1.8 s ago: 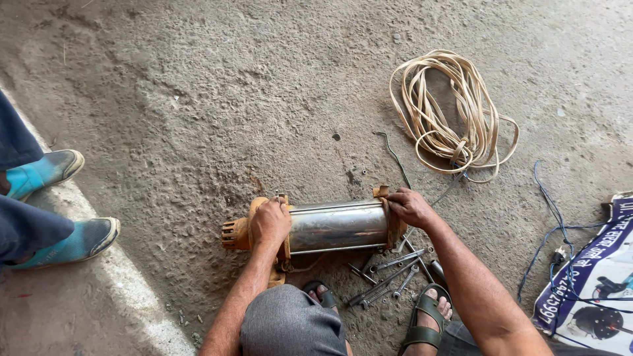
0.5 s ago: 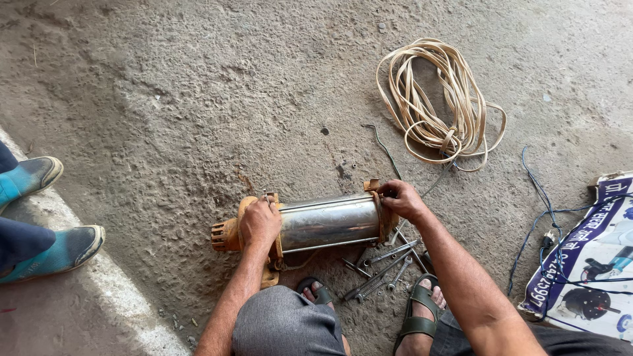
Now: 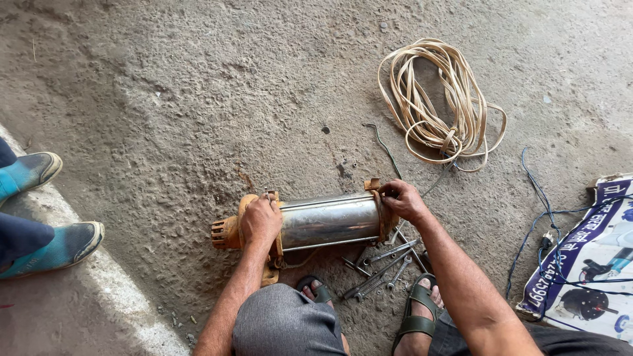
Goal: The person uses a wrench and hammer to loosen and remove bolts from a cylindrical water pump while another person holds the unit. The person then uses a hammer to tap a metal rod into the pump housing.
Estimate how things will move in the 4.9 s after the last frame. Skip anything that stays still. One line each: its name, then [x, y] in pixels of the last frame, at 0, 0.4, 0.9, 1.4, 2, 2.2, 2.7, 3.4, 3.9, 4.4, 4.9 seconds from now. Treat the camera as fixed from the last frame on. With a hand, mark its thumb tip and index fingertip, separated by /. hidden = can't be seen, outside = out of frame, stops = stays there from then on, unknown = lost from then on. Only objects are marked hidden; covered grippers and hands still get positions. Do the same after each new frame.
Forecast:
left hand: [272, 202]/[267, 205] [272, 202]/[269, 204] [272, 203]/[268, 204] [272, 203]/[269, 203] [273, 203]/[268, 205] [272, 205]/[267, 206] [281, 218]/[278, 216] [248, 271]/[255, 271] [237, 279]/[245, 277] [224, 279]/[237, 274] [213, 288]/[236, 276]
right hand: [383, 197]/[379, 192] [380, 192]/[380, 191] [382, 195]/[380, 193] [382, 196]/[379, 192] [384, 196]/[380, 193] [382, 199]/[378, 191] [408, 242]/[409, 239] [403, 253]/[409, 256] [407, 222]/[407, 222] [390, 204]/[387, 198] [382, 188]/[376, 186]

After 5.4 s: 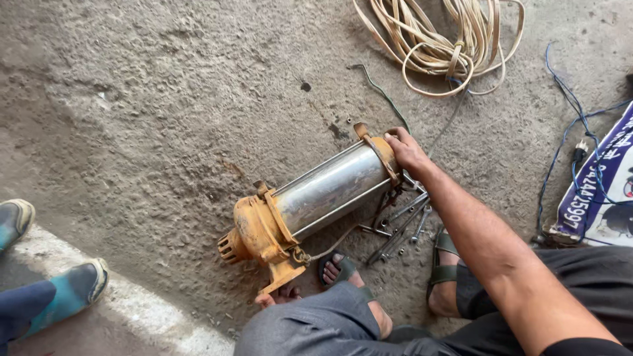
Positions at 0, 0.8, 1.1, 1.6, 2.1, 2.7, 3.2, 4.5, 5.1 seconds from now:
orange and steel cylindrical water pump: [315, 198] [294, 169] [282, 150] [283, 177] [276, 175] [289, 178] stops
T-handle socket wrench: [375, 230] [375, 230] [375, 230] [375, 230] [375, 230] [368, 228] hidden [430, 197] [422, 201]
left hand: [238, 289]/[256, 276] [194, 209]/[214, 220] [179, 159]/[188, 182] [182, 145]/[170, 168] [195, 178]/[163, 176] [326, 193]/[308, 188] [418, 207]/[422, 183] [355, 159]/[358, 162] [396, 192]/[399, 194]
right hand: [386, 135]/[384, 133] [368, 92]/[362, 100] [363, 86]/[354, 102] [375, 152]/[376, 157] [437, 209]/[443, 209] [375, 231]/[373, 225] [374, 247]/[375, 235] [479, 196]/[472, 191] [458, 195]/[457, 193]

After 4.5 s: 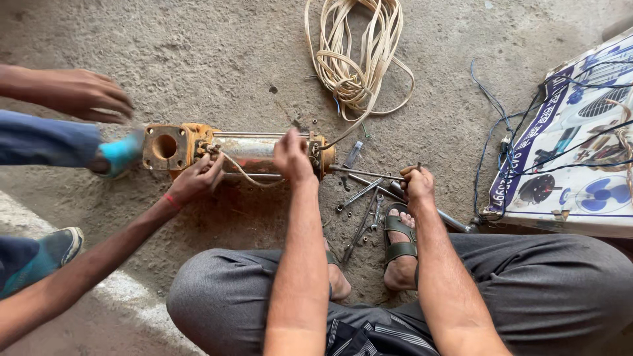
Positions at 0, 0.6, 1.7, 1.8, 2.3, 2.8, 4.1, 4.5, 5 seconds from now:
left hand: [294, 131]/[298, 135] [341, 172]/[345, 175] [340, 170]/[348, 173] [345, 169]/[353, 172] [345, 168]/[351, 170] [349, 169]/[355, 170] [353, 167]/[358, 167] [350, 166]/[356, 167] [349, 169]/[352, 170]
right hand: [409, 173]/[403, 170] [394, 175]/[394, 174] [390, 156]/[399, 168] [385, 168]/[391, 166] [407, 170]/[403, 155] [391, 185]/[387, 178] [397, 179]/[392, 178] [412, 170]/[413, 164] [399, 178]/[400, 171]

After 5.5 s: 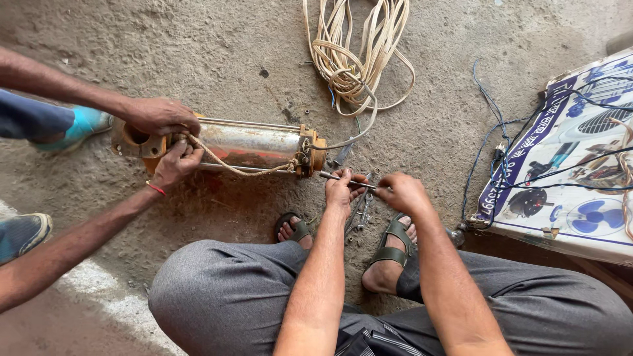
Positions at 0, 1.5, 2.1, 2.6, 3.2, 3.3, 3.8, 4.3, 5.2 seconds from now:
T-handle socket wrench: [352, 182] [377, 191] stops
T-handle socket wrench: hidden [367, 172] [349, 148] [356, 145] [355, 144] [353, 143] [361, 147] stops
left hand: [346, 166]/[350, 167] [347, 181]/[349, 179] [354, 142]/[362, 144] [352, 135]/[361, 138] [349, 133]/[358, 135] [349, 132]/[358, 134] [348, 133]/[358, 136] [343, 133]/[354, 136] [348, 130]/[357, 133]
right hand: [377, 191]/[382, 184] [387, 190]/[389, 187] [375, 158]/[374, 152] [381, 137]/[404, 140] [380, 136]/[388, 143] [383, 127]/[390, 135] [392, 151]/[387, 135] [397, 147]/[396, 143] [400, 157]/[395, 163]

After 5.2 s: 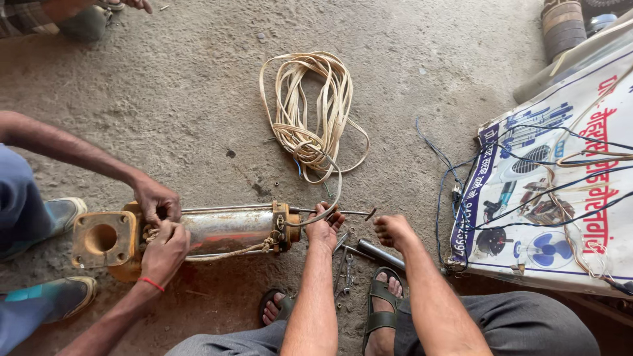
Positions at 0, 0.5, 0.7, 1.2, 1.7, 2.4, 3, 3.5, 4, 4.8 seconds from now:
T-handle socket wrench: [336, 212] [337, 210] [336, 210] [337, 215] [334, 211] [333, 213] [333, 213] [324, 210] [323, 212] [346, 239]
left hand: [318, 200]/[327, 201] [318, 199]/[326, 198] [319, 199]/[326, 198] [318, 195]/[326, 196] [315, 192]/[324, 193] [316, 192]/[324, 192] [314, 196]/[323, 195] [307, 194]/[318, 191] [316, 199]/[320, 203] [344, 250]/[341, 241]
right hand: [370, 215]/[367, 221] [374, 204]/[365, 216] [363, 217]/[361, 209] [375, 210]/[362, 223] [363, 221]/[360, 210] [363, 219]/[357, 207] [363, 228]/[359, 214] [358, 206]/[360, 201] [354, 215]/[353, 214] [360, 249]/[361, 243]

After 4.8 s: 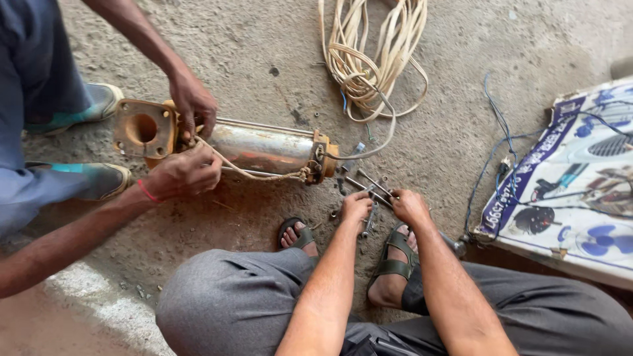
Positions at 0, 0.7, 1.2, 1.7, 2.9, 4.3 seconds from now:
orange and steel cylindrical water pump: [242, 147] [242, 147] [242, 147] [242, 147] [243, 117] [235, 118]
T-handle socket wrench: [377, 185] [376, 191] [349, 191] [352, 185] [352, 170] [356, 162]
left hand: [374, 194]/[371, 186] [350, 202]/[351, 196] [320, 186]/[323, 184] [228, 152]/[233, 149] [282, 119]/[279, 131] [290, 125]/[284, 144]
right hand: [389, 198]/[391, 192] [388, 206]/[391, 201] [367, 208]/[364, 199] [366, 204]/[367, 196] [369, 181]/[368, 175] [373, 162]/[372, 160]

